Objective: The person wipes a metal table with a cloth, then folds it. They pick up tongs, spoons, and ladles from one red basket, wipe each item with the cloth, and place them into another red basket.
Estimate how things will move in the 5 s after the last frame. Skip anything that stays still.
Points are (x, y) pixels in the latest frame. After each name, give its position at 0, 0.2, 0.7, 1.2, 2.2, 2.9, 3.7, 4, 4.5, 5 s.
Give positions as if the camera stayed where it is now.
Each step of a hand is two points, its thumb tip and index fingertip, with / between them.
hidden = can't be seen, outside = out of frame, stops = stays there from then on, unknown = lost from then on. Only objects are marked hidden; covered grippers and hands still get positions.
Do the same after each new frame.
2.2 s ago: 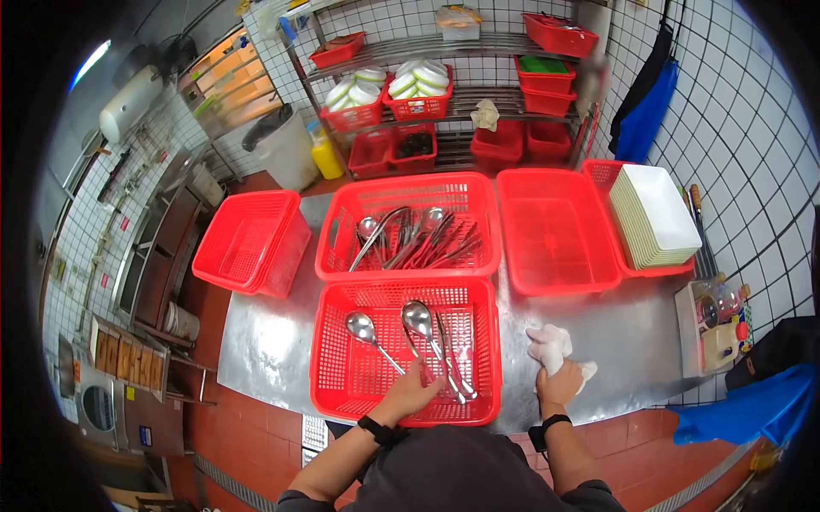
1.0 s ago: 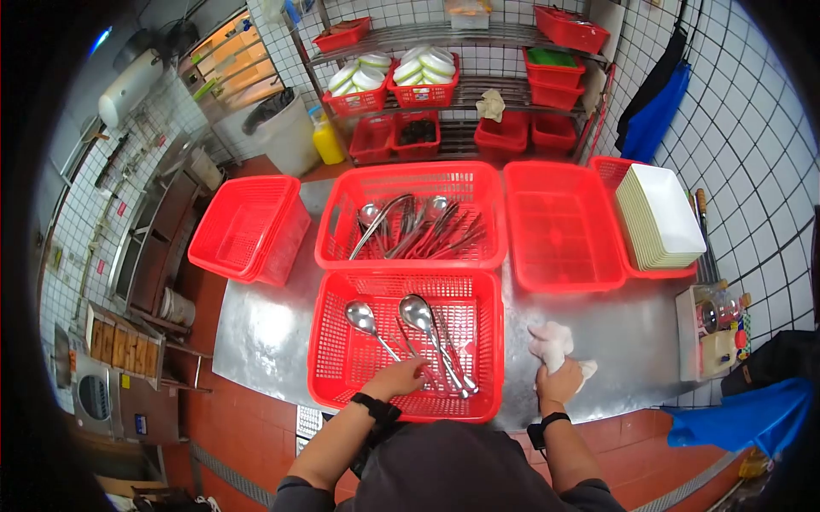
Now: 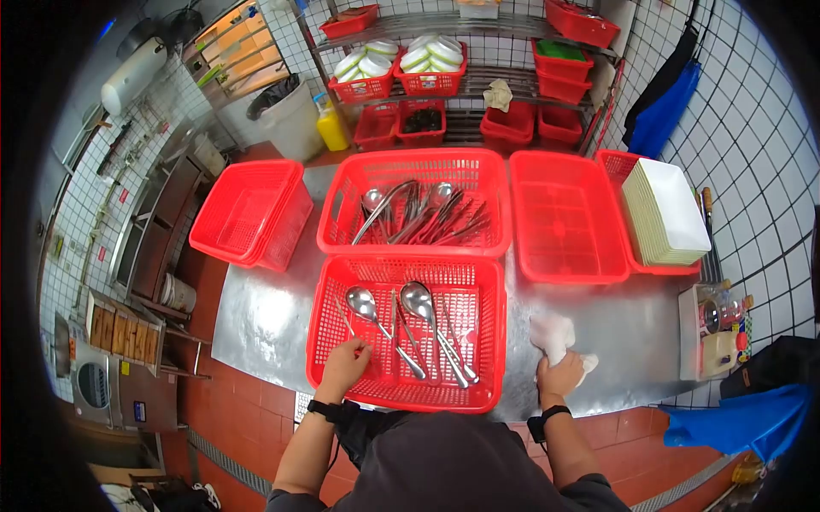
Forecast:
white cloth: (559, 342) (557, 339) (558, 341) (558, 346) (558, 343) (465, 335) (483, 366) (471, 368) (496, 350) (570, 367)
small red-handled tongs: (356, 334) (365, 343) (379, 352) stops
steel serving spoon: hidden hidden hidden (427, 213) (269, 342) (431, 382) (446, 399) (448, 375) (469, 385) (504, 390)
left hand: (368, 348)/(364, 350) (377, 352)/(372, 352) (374, 329)/(371, 321) (407, 235)/(399, 236) (324, 392)/(334, 372) (406, 424)/(406, 424) (409, 440)/(409, 435) (404, 436)/(405, 435) (416, 431)/(420, 429) (440, 428)/(439, 431)
right hand: (548, 358)/(563, 353) (548, 359)/(563, 353) (548, 361)/(562, 355) (548, 366)/(561, 357) (548, 356)/(563, 353) (465, 358)/(509, 307) (488, 370)/(465, 343) (465, 369)/(457, 352) (508, 365)/(489, 339) (563, 357)/(571, 342)

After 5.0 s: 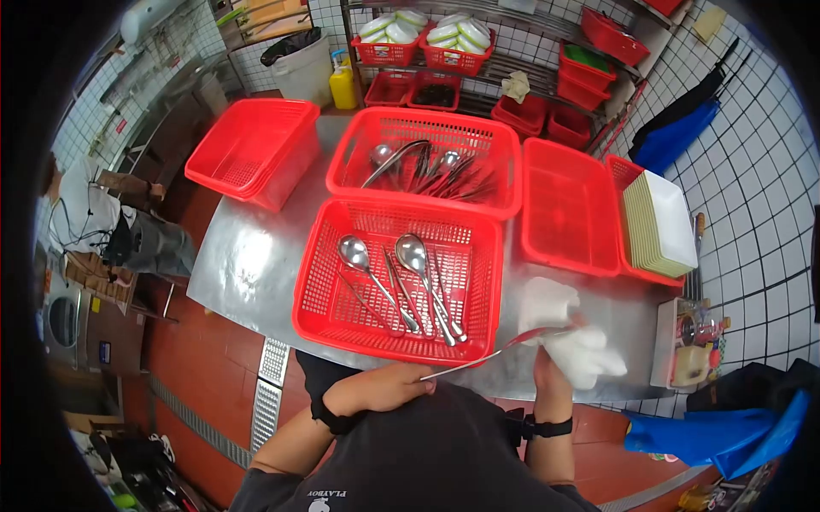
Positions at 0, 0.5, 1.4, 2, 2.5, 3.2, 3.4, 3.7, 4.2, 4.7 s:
white cloth: (568, 337) (549, 390) (504, 351) (475, 355) (581, 339) (552, 353) stops
steel serving spoon: (502, 351) (489, 368) (461, 371) (435, 376) (411, 330) (343, 281) (351, 284) (356, 282) (362, 270) (372, 274)
left hand: (432, 385)/(429, 389) (412, 388)/(412, 386) (407, 391)/(409, 384) (383, 392)/(386, 388) (347, 369)/(353, 360) (334, 318)/(328, 306) (348, 331)/(338, 313) (353, 323)/(339, 303) stops
right hand: (563, 325)/(570, 313) (534, 383)/(546, 358) (505, 362)/(542, 322) (475, 375)/(472, 345) (582, 334)/(592, 328) (540, 354)/(555, 354) stops

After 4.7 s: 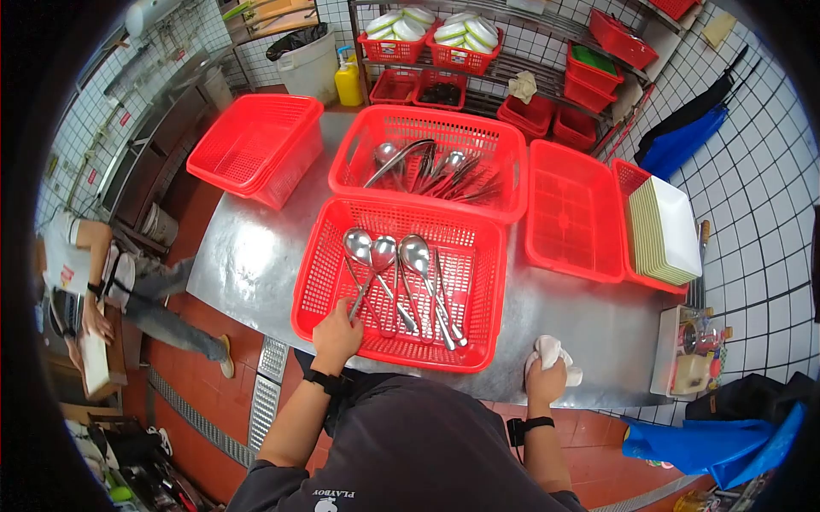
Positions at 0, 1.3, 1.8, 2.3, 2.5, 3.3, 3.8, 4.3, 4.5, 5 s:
left hand: (356, 320)/(345, 301) (382, 319)/(383, 308) (332, 291)/(337, 277) (342, 314)/(341, 310) (343, 315)/(342, 312) (347, 315)/(348, 315) (472, 264)/(492, 272) (461, 245)/(475, 245) (454, 227)/(470, 225) (434, 206)/(453, 206)

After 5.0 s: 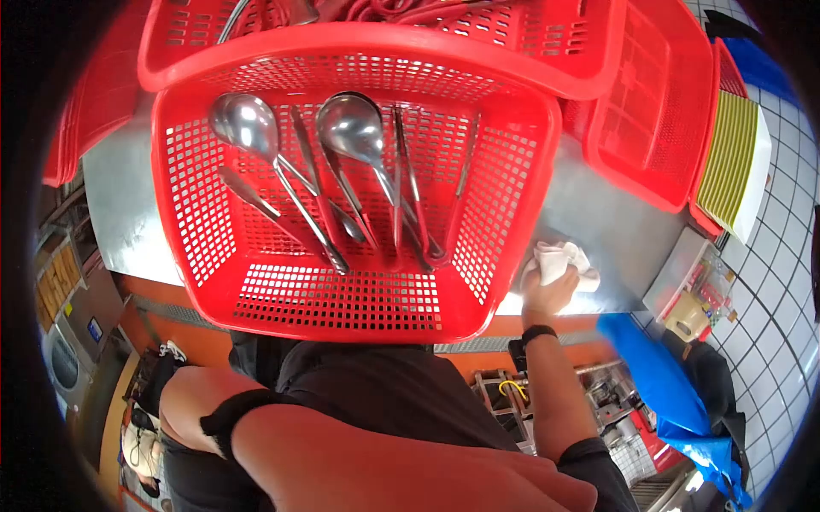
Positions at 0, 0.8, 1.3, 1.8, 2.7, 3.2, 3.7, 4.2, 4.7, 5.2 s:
left hand: outside (337, 101)/(377, 1) (340, 11)/outside (342, 2)/outside (265, 32)/(263, 27) (264, 21)/outside (261, 27)/(219, 18) (240, 18)/(228, 22) (238, 16)/(227, 17) (231, 16)/(223, 15)

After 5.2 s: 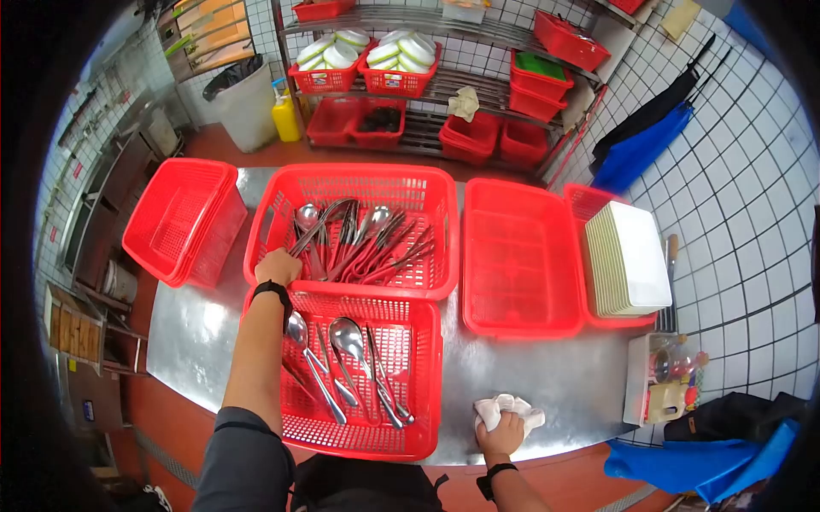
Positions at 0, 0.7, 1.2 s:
white cloth: (507, 412) (497, 420) (489, 417)
right hand: (484, 424)/(500, 415) (465, 427)/(493, 421) (450, 425)/(486, 409)

